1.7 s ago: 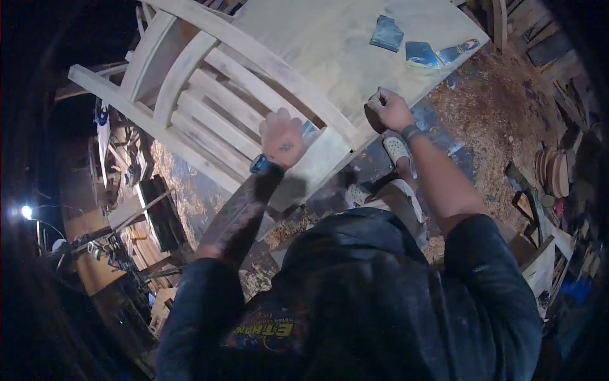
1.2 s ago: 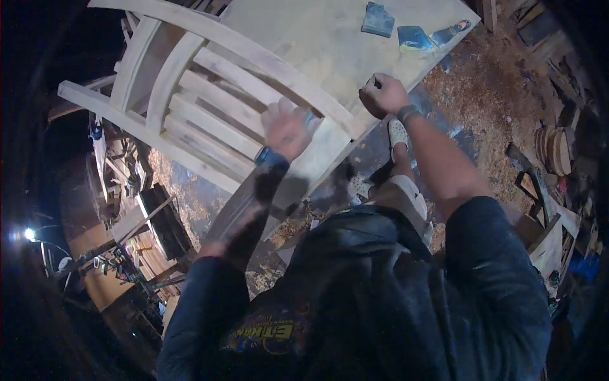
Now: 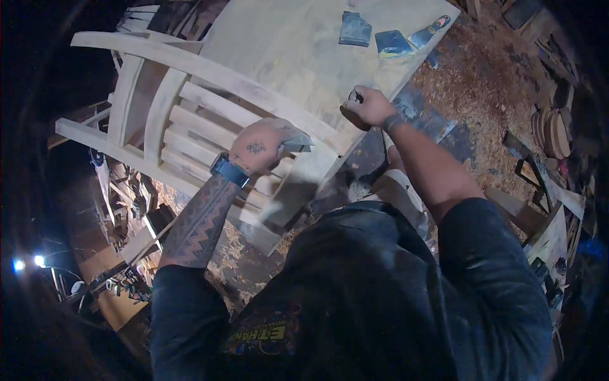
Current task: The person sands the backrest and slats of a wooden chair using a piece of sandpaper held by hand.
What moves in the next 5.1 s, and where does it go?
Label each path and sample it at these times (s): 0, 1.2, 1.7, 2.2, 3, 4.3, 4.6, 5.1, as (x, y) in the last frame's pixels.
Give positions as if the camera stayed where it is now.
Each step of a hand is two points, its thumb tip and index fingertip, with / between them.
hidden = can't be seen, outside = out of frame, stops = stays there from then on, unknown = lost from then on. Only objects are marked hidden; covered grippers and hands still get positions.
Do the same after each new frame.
gray-green sandpaper piece: (295, 137) hidden hidden hidden hidden (255, 173) (263, 175) (255, 181)
left hand: (285, 149)/(298, 133) (297, 154)/(293, 149) (293, 158)/(294, 152) (270, 178)/(269, 165) (287, 179)/(282, 175) (267, 191)/(267, 184) (275, 192)/(276, 185) (248, 205)/(249, 197)
right hand: (345, 105)/(356, 103) (345, 109)/(354, 105) (345, 108)/(353, 103) (346, 107)/(355, 104) (347, 104)/(356, 101) (351, 103)/(358, 99) (352, 102)/(360, 99) (361, 92)/(365, 92)

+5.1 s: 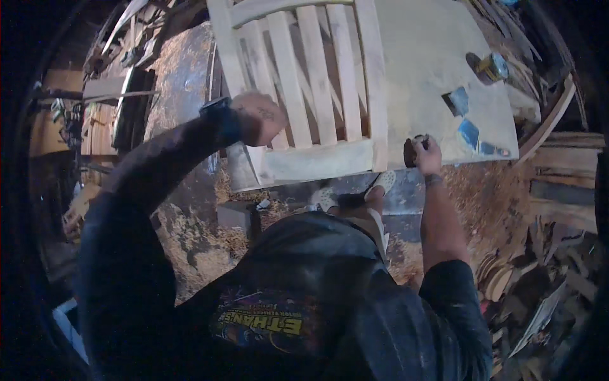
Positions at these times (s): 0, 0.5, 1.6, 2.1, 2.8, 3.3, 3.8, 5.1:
gray-green sandpaper piece: (286, 122) (275, 121) (252, 166) (267, 177) (270, 135) (265, 146) (262, 145) (267, 139)
left hand: (270, 136)/(276, 130) (283, 154)/(285, 149) (242, 178)/(243, 166) (269, 189)/(256, 173) (275, 159)/(262, 140) (268, 147)/(267, 140) (274, 152)/(272, 149) (276, 147)/(279, 151)
right hand: (416, 138)/(418, 141) (417, 143)/(419, 144) (389, 53)/(390, 34) (323, 1)/outside (328, 13)/outside (312, 19)/outside stops

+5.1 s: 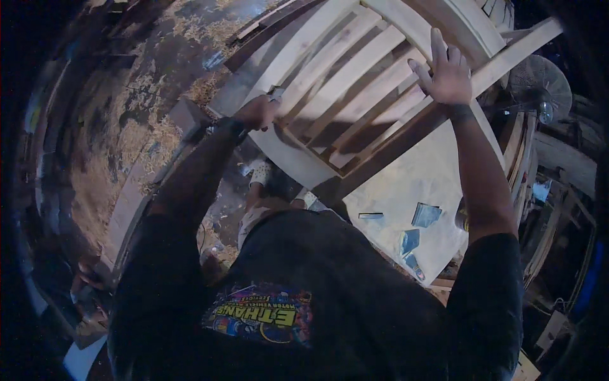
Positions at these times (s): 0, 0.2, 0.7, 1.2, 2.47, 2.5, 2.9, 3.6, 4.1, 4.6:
gray-green sandpaper piece: (276, 94) (280, 115) (291, 106) (287, 106) (300, 140) (302, 142) (324, 146) (328, 148) (320, 152) (326, 153)
left hand: (276, 107)/(274, 111) (266, 115)/(268, 115) (280, 133)/(285, 126) (280, 125)/(280, 123) (306, 143)/(302, 140) (309, 145)/(305, 140) (319, 170)/(326, 148) (326, 163)/(331, 153) (323, 164)/(325, 161) (320, 174)/(318, 159)

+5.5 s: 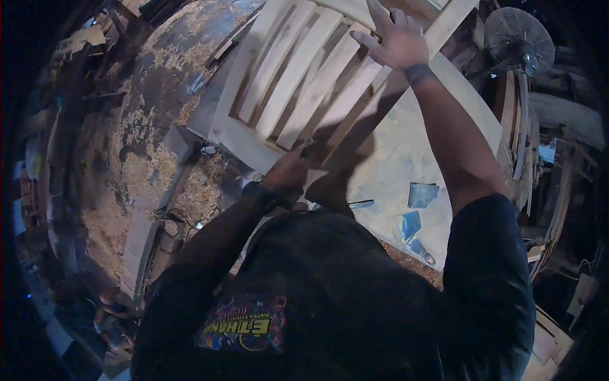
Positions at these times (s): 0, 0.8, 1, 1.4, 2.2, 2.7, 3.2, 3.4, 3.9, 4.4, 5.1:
unfinished wooden slat-back chair: (328, 38) (328, 38) (328, 38) (328, 38) (328, 38) outside outside (346, 6) hidden outside outside
gray-green sandpaper piece: (307, 149) (316, 162) (330, 170) (336, 161) (217, 106) (239, 92) (235, 129) (238, 133) (244, 107) (264, 92) (313, 117)
left hand: (306, 162)/(307, 159) (314, 178)/(316, 144) (322, 194)/(325, 163) (337, 179)/(334, 175) (216, 121)/(216, 110) (237, 108)/(232, 95) (233, 148)/(236, 140) (235, 149)/(238, 142) (238, 123)/(236, 124) (252, 94)/(264, 92) (301, 116)/(315, 114)
right hand: (358, 35)/outside (360, 36)/outside (360, 36)/(372, 1) (362, 35)/(374, 0) (396, 113)/(382, 111) (374, 111)/(364, 110) (366, 128)/(357, 128) (372, 131)/(361, 132) (402, 77)/(388, 58) (376, 88)/(366, 67) (431, 158)/(432, 139)

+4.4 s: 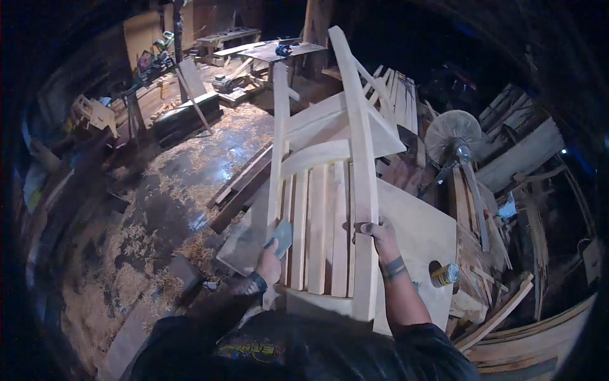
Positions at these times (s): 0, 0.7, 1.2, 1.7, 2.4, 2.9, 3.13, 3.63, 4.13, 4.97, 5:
unfinished wooden slat-back chair: (322, 160) (356, 185) (381, 196) (369, 199) (357, 201) (361, 198) (384, 216) (384, 219) (364, 210) (360, 201) (360, 201)
gray-green sandpaper piece: (282, 238) (318, 255) (339, 266) (325, 268) (317, 273) (264, 241) (310, 294) (362, 313) (363, 288) (356, 219) (357, 219)
left hand: (274, 239)/(280, 238) (310, 254)/(318, 253) (331, 265)/(340, 270) (320, 267)/(329, 278) (307, 273)/(319, 279) (261, 256)/(265, 245) (313, 332)/(332, 319) (339, 318)/(341, 302) (344, 249)/(352, 244) (379, 186)/(382, 185) (377, 185)/(380, 182)
right hand: (363, 228)/(355, 218) (399, 256)/(397, 247) (409, 266)/(411, 251) (369, 244)/(372, 244) (351, 231)/(353, 232) (334, 287)/(340, 275) (345, 313)/(352, 293) (394, 345)/(353, 303) (362, 316)/(360, 284) (336, 230)/(362, 213) (337, 229)/(362, 212)

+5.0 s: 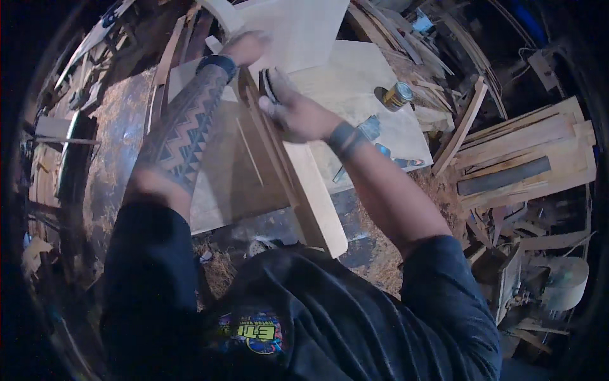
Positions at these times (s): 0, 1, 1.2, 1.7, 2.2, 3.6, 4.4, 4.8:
gray-green sandpaper piece: (271, 86) (313, 196) (276, 105) (290, 136) (326, 211) (330, 191) (266, 110) (226, 37)
left hand: (272, 44)/(273, 41) (259, 45)/(265, 44) (256, 45)/(264, 44) (260, 44)/(265, 39) (262, 42)/(263, 42) (256, 35)/(259, 33) (284, 172)/(276, 153) (339, 216)/(271, 185)
right hand: (256, 110)/(272, 75) (301, 216)/(308, 160) (272, 134)/(276, 107) (291, 174)/(294, 132) (314, 244)/(339, 193) (322, 206)/(320, 178) (268, 138)/(264, 101) (218, 53)/(218, 43)

